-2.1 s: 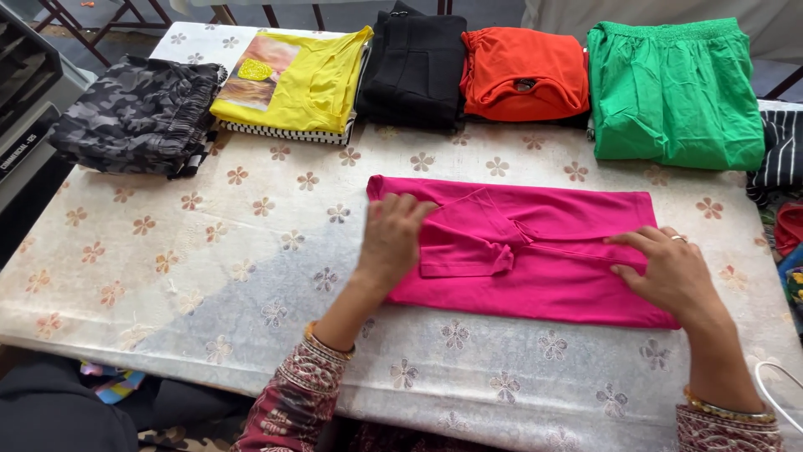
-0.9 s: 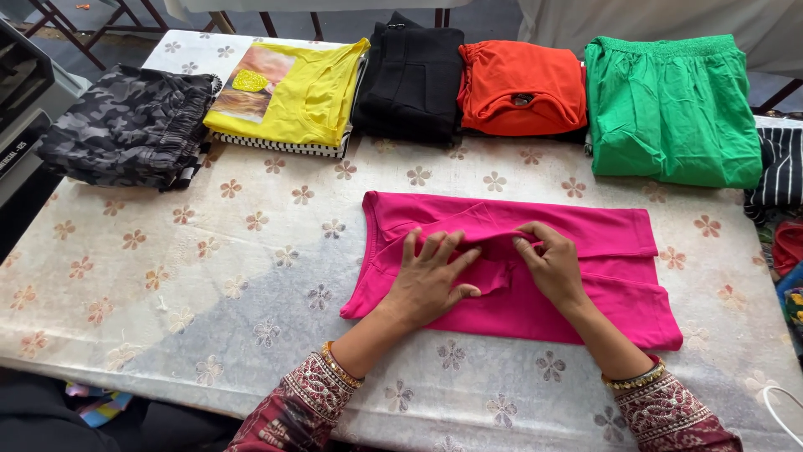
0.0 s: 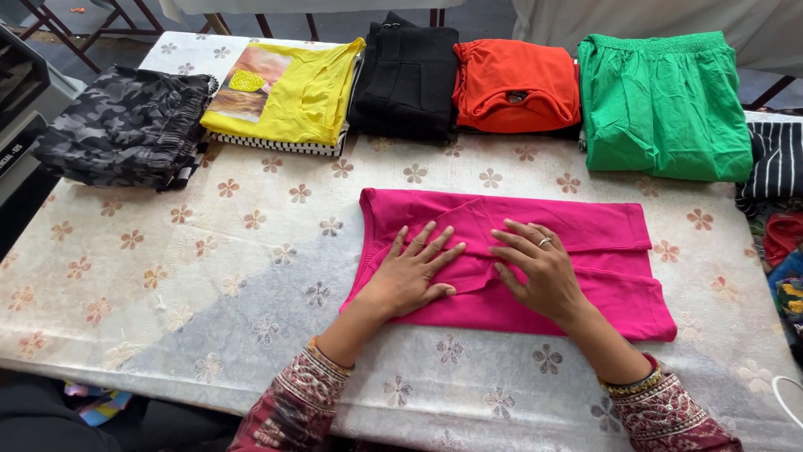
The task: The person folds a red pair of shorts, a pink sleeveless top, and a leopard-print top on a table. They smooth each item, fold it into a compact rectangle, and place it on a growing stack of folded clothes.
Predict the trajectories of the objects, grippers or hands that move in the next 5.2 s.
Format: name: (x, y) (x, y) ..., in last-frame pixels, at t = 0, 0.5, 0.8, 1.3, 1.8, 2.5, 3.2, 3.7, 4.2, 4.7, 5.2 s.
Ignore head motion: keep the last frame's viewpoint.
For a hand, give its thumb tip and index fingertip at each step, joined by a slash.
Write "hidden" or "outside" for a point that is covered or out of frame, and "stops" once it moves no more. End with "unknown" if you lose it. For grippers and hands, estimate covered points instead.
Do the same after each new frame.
pink top: (508, 262) (501, 260) (499, 265) (497, 263) (493, 262) (432, 255) (413, 255) (415, 258) (473, 244) (563, 233) (557, 254)
left hand: (456, 291)/(463, 243) (496, 261)/(500, 227) (499, 279)/(502, 233) (496, 279)/(499, 234) (489, 282)/(483, 229) (375, 234)/(375, 208) (353, 300)/(347, 299) (363, 301)/(329, 278) (389, 224)/(383, 212) (484, 259)/(498, 260) (475, 232)/(484, 230)
right hand: (494, 266)/(491, 250) (488, 291)/(484, 276) (616, 271)/(636, 231) (619, 297)/(612, 241) (614, 280)/(608, 214) (391, 258)/(385, 199) (371, 208)/(361, 191) (372, 201)/(366, 189) (541, 172)/(539, 155) (630, 298)/(627, 292) (652, 289)/(650, 264)

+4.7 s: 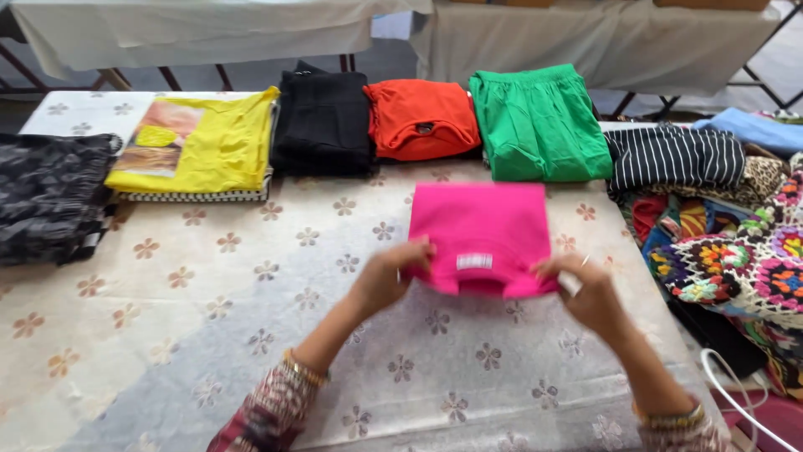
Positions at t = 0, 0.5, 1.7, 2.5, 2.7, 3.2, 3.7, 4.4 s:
pink top: (481, 236) (481, 256) stops
left hand: (416, 271)/(428, 270) (406, 248)/(414, 245) (437, 220)/(439, 207) (452, 282)/(470, 260) (442, 331)/(463, 304) (455, 294)/(443, 294) (455, 304)/(452, 303) (418, 290)/(413, 267)
right hand: (544, 283)/(540, 278) (561, 272)/(556, 251) (549, 239)/(557, 214) (512, 274)/(509, 246) (505, 337)/(499, 316) (507, 307)/(510, 303) (502, 317)/(507, 312) (543, 320)/(538, 308)

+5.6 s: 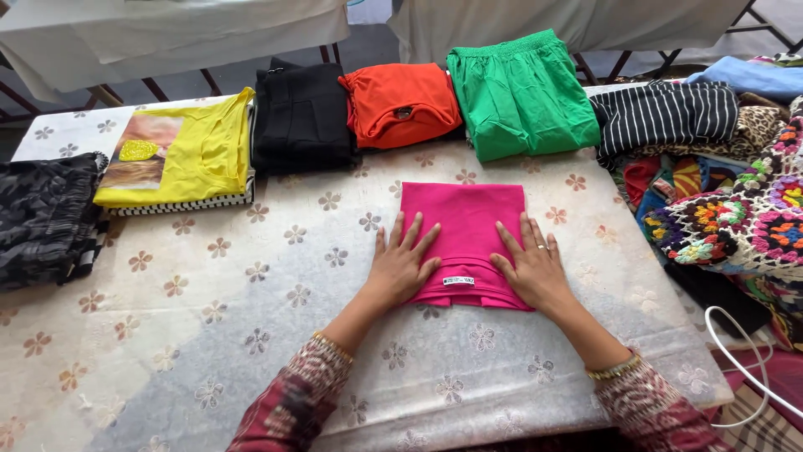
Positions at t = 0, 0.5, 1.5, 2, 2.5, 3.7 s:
pink top: (465, 242) (461, 243) (457, 226) (411, 38) (405, 66) (415, 94)
left hand: (441, 259)/(437, 224) (407, 274)/(403, 270) (414, 246)/(414, 204) (380, 83)/(368, 30) (386, 109)/(375, 91) (355, 275)/(353, 245)
right hand: (492, 256)/(500, 221) (521, 268)/(526, 268) (509, 258)/(497, 201) (457, 80)/(465, 24) (458, 109)/(453, 90) (653, 157)/(646, 153)

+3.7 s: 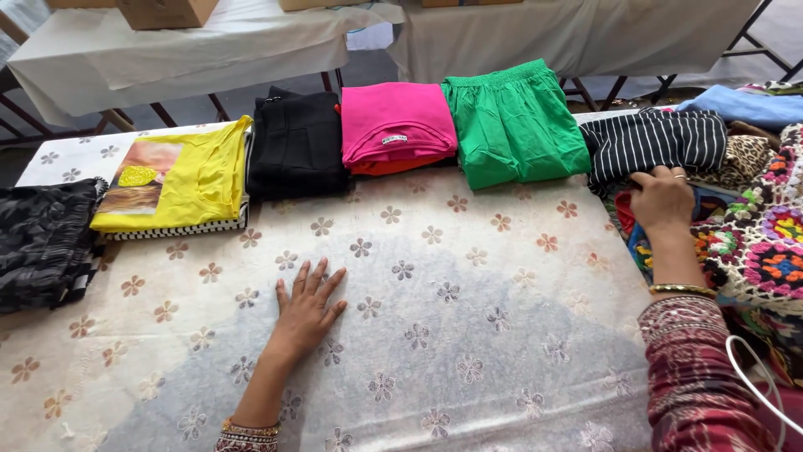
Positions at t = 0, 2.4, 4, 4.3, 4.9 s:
leopard-print top: (743, 158) (679, 167) (452, 295) (449, 286) (559, 278)
left hand: (344, 302)/(343, 271) (372, 323)/(372, 282) (294, 373)/(336, 315) (283, 387)/(327, 312) (406, 351)/(437, 330)
right hand: (642, 183)/(636, 179) (735, 179)/(625, 209) (597, 380)/(561, 335) (585, 353)/(566, 336) unknown

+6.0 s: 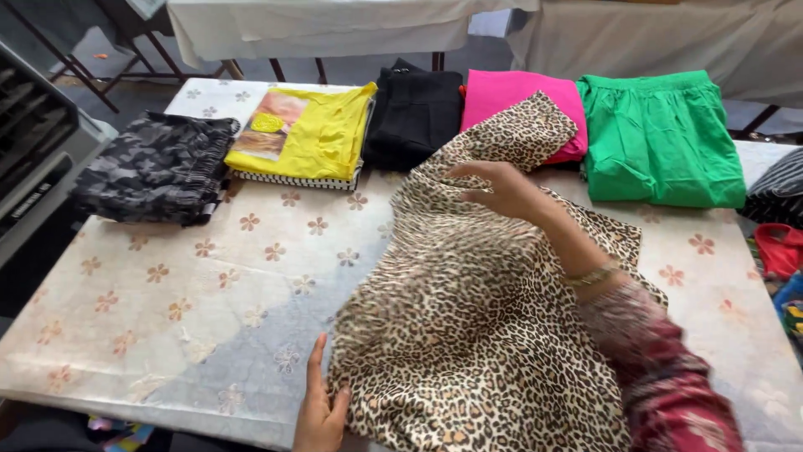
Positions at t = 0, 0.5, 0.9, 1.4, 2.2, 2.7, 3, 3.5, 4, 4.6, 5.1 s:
leopard-print top: (483, 301) (510, 315) (516, 311) (508, 310) (514, 269) (518, 270) (522, 272) (525, 281) (513, 271) stops
left hand: (348, 386)/(324, 336) (468, 359)/(482, 308) (426, 327)/(440, 291) (323, 416)/(378, 389) (386, 286)/(384, 240) (365, 327)/(390, 261) (377, 320)/(397, 269) (412, 323)/(423, 275) (418, 337)/(422, 300) (397, 327)/(407, 285) (363, 324)/(385, 328)
right hand: (464, 196)/(453, 168) (621, 239)/(628, 213) (645, 245)/(641, 221) outside (623, 330)/(634, 276) (645, 357)/(644, 281) (645, 370)/(625, 323) (618, 328)/(619, 294) (521, 278)/(509, 278) (525, 323)/(519, 313) (591, 359)/(574, 358)

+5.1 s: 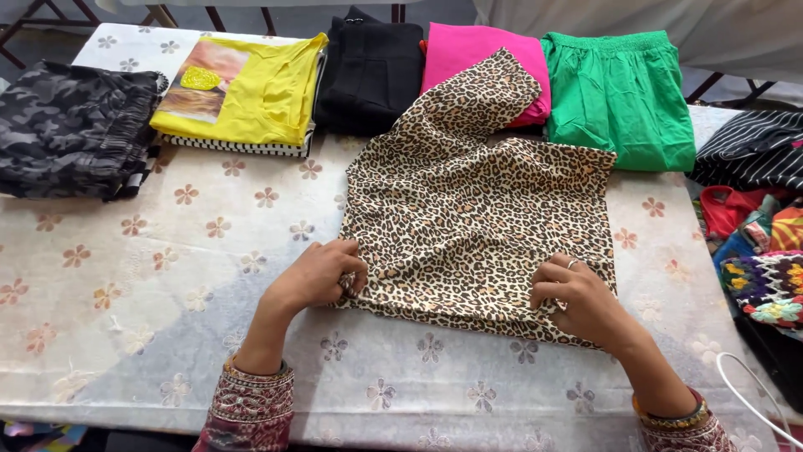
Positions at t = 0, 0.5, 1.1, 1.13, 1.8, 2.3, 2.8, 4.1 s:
leopard-print top: (477, 223) (481, 229) (487, 226) (487, 225) (480, 222) (479, 227) (478, 258) (470, 257)
left hand: (334, 284)/(356, 288) (364, 307)/(352, 296) (463, 247)/(474, 202) (480, 234)/(489, 189) (418, 140)/(394, 115) (406, 127)/(403, 126) (377, 214)/(381, 212) (375, 216)/(379, 189)
right hand: (553, 307)/(538, 306) (533, 295)/(529, 274) (433, 311)/(409, 282) (433, 310)/(410, 281) (573, 173)/(580, 147) (597, 174)/(594, 166) (606, 248)/(597, 243) (556, 189)/(562, 176)

